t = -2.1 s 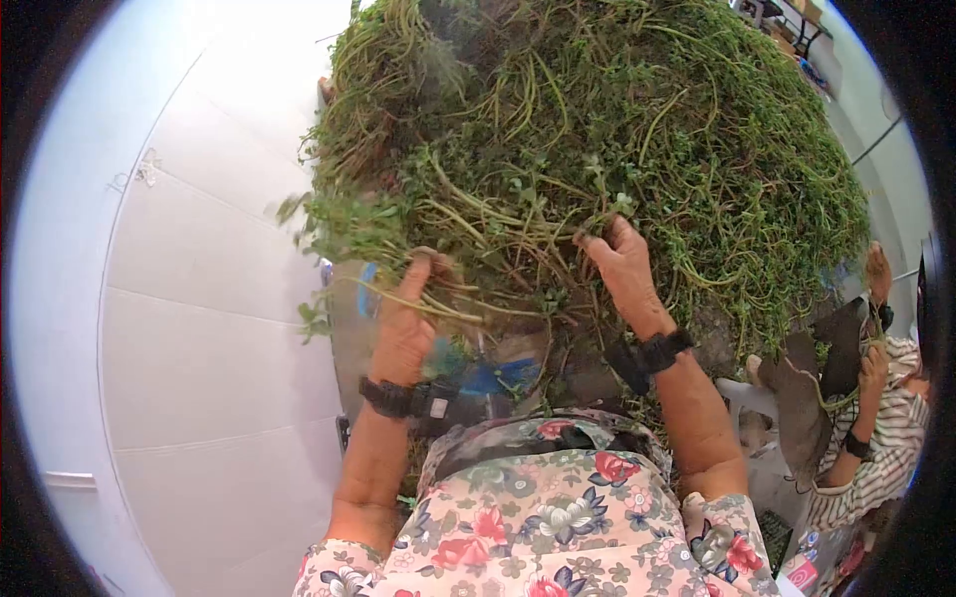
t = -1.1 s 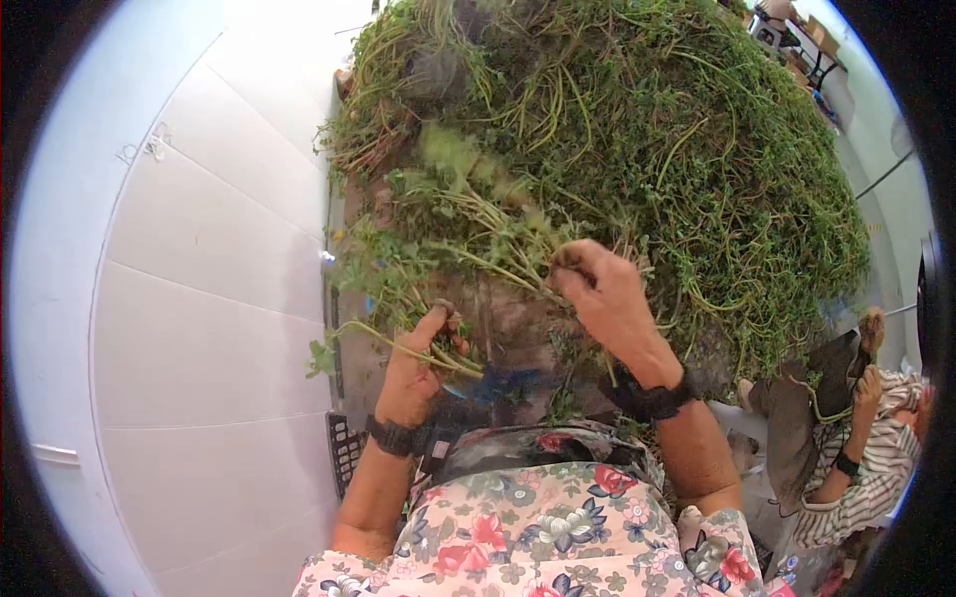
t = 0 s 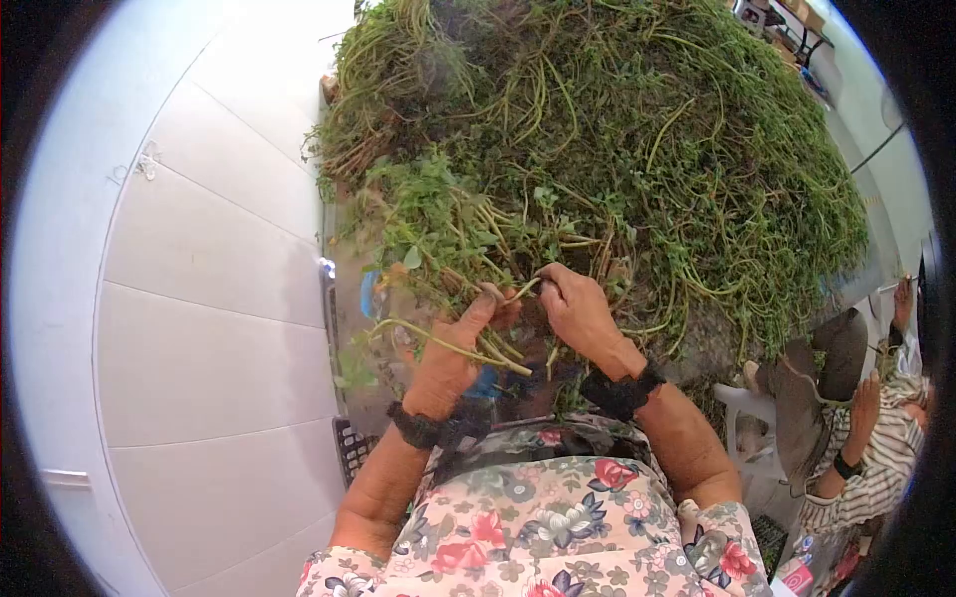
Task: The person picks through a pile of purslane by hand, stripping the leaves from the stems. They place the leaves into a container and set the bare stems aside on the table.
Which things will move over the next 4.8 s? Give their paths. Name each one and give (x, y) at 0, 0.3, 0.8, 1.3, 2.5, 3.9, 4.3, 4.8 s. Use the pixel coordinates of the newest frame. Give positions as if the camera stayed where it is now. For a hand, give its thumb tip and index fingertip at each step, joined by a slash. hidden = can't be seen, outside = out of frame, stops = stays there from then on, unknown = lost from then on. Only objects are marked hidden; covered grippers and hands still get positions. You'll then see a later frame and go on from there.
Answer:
bunch of leafy purslane stems: (445, 254) (453, 257) (449, 253) (448, 243) (455, 236) (446, 244) (452, 242) (364, 256)
left hand: (494, 307)/(507, 301) (484, 299)/(505, 309) (486, 266)/(502, 262) (495, 281)/(499, 271) (491, 262)/(501, 259) (489, 284)/(488, 282) (494, 286)/(500, 293) (368, 262)/(380, 273)
right hand: (545, 289)/(544, 281) (562, 260)/(556, 267) (541, 288)/(548, 279) (535, 295)/(531, 267) (528, 309)/(524, 295) (522, 320)/(510, 297) (540, 260)/(543, 261) (594, 308)/(594, 267)

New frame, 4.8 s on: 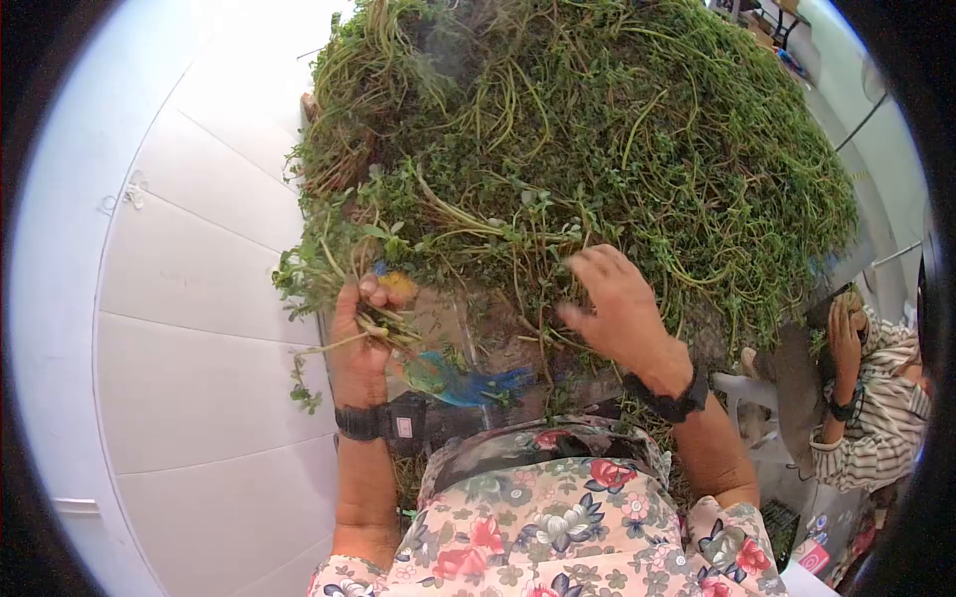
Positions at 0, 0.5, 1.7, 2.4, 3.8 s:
bunch of leafy purslane stems: (344, 275) (362, 291) (393, 308) (393, 308) (429, 314)
tangled purslane clump with brown stems: (597, 257) (624, 232) (681, 189) (688, 208) (688, 208)
left hand: (348, 280)/(360, 290) (378, 303)/(385, 310) (427, 322)/(433, 337) (424, 330)/(431, 337) (455, 341)/(466, 351)
right hand: (574, 310)/(571, 269) (649, 275)/(655, 231) (694, 228)/(694, 206) (539, 325)/(531, 308) (542, 297)/(545, 280)

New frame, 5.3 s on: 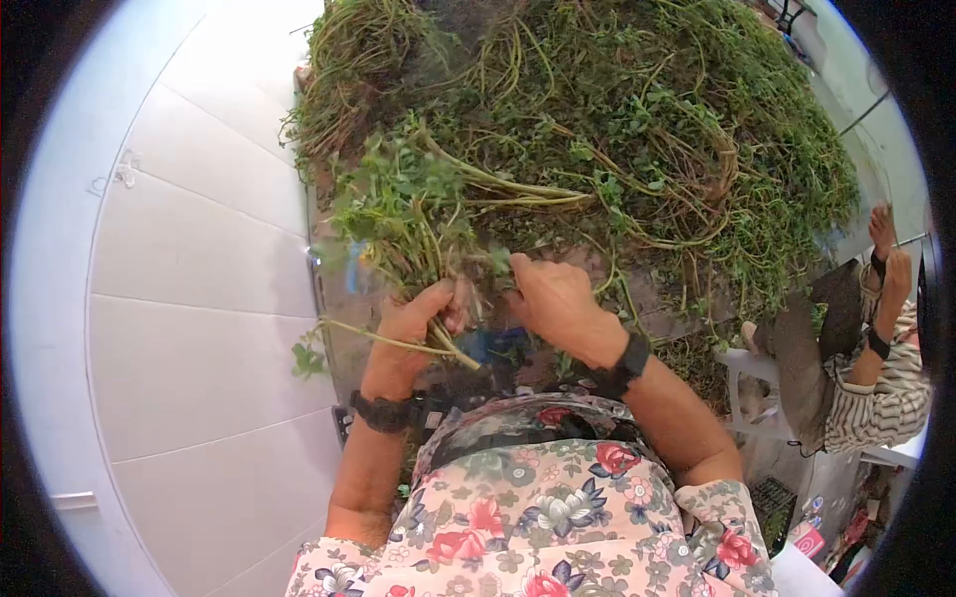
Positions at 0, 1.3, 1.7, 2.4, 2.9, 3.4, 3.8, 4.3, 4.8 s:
bunch of leafy purslane stems: (412, 245) (445, 236) (451, 230) (414, 278) (402, 277) (392, 268) (385, 267) (381, 262) (358, 222)
left hand: (447, 283)/(450, 292) (466, 254)/(469, 274) (496, 327)/(498, 290) (445, 303)/(453, 308) (414, 304)/(427, 303) (395, 303)/(408, 297) (385, 304)/(393, 292) (368, 295)/(385, 286) (384, 245)/(397, 253)
right hand: (516, 293)/(526, 273) (812, 276)/(807, 257) (488, 246)/(476, 224) (596, 383)/(587, 383) (606, 412)/(605, 403) (627, 455)/(629, 460) (604, 406)/(607, 403) (605, 435)/(606, 433) (583, 385)/(583, 375)

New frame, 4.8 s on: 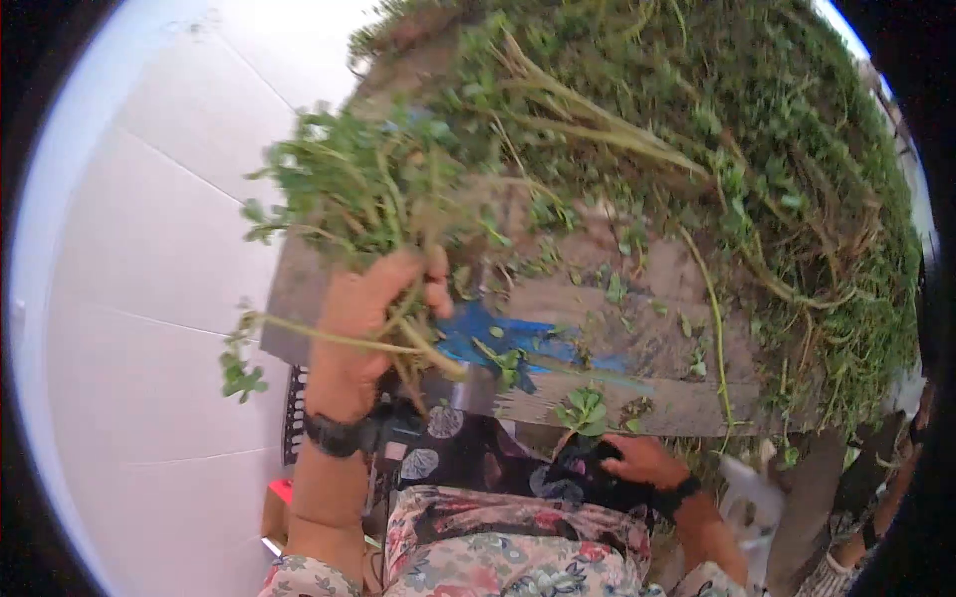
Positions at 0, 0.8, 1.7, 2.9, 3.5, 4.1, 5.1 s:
bunch of leafy purslane stems: (373, 209) (474, 255) (515, 234) (684, 234) (700, 250) stops
branched purslane stalk with a curved shoot: hidden (499, 396) (491, 392) (477, 420) (602, 473) (495, 431) (582, 433)
left hand: (410, 256)/(429, 272) (500, 396)/(538, 367) (507, 418)/(522, 390) (469, 417)/(488, 423) (414, 416)/(482, 400) (388, 381)/(461, 364) (477, 409)/(504, 394)
right hand: (604, 472)/(608, 453) (499, 489)/(557, 375) (540, 417)/(535, 364) (726, 350)/(771, 266) (612, 495)/(595, 442) (479, 464)/(495, 419) (570, 469)/(572, 418)

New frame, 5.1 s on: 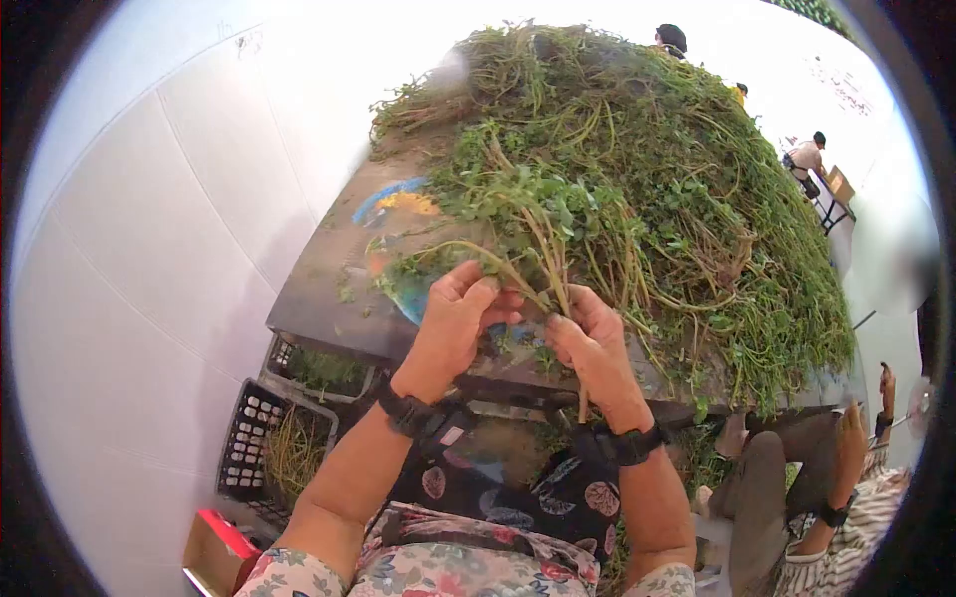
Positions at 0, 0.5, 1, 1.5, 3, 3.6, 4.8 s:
branched purslane stalk with a curved shoot: (559, 291) (588, 294) (597, 297) (617, 294) (593, 303) (586, 303) (572, 304)
left hand: (494, 276)/(509, 270) (507, 294)/(525, 300) (528, 311)/(535, 322) (511, 302)/(517, 289) (535, 330)/(535, 308) (475, 284)/(477, 286) (486, 327)/(497, 323)
right hand: (555, 319)/(550, 293) (577, 315)/(572, 294) (586, 311)/(579, 289) (602, 305)/(594, 296) (594, 318)/(576, 305) (581, 323)/(567, 314) (581, 317)/(566, 312)

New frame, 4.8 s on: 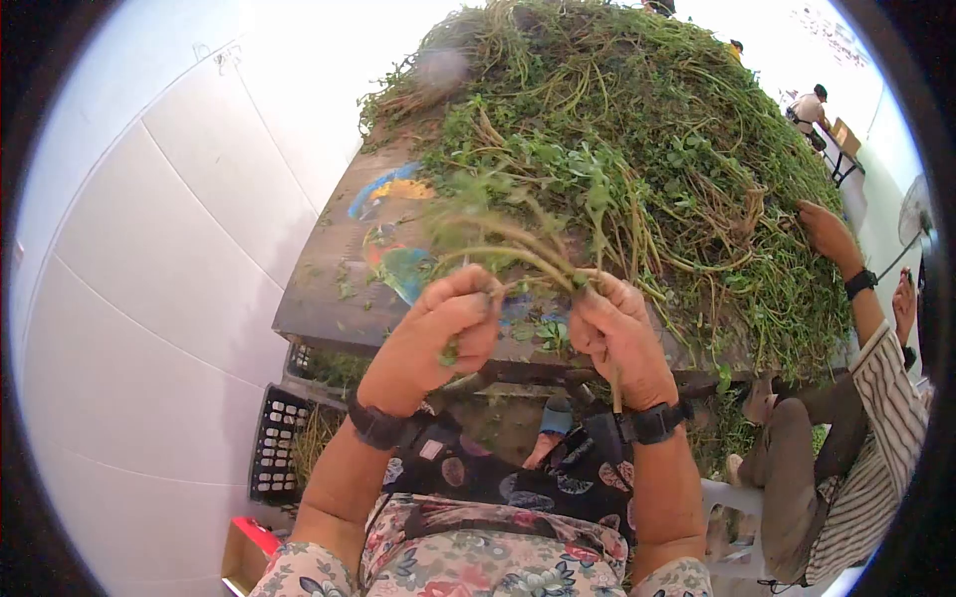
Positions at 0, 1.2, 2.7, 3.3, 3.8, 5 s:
branched purslane stalk with a curved shoot: (574, 275) (579, 272) (610, 257) (603, 267) (599, 268) (601, 275)
left hand: (483, 307)/(494, 302) (505, 268)/(507, 253) (464, 278)/(480, 274) (432, 262)/(453, 272) (435, 299)/(443, 297) (417, 368)/(422, 366)
right hand: (585, 287)/(570, 283) (581, 289)/(563, 289) (608, 272)/(599, 279) (610, 285)/(587, 278) (598, 285)/(575, 278) (592, 282)/(574, 271)

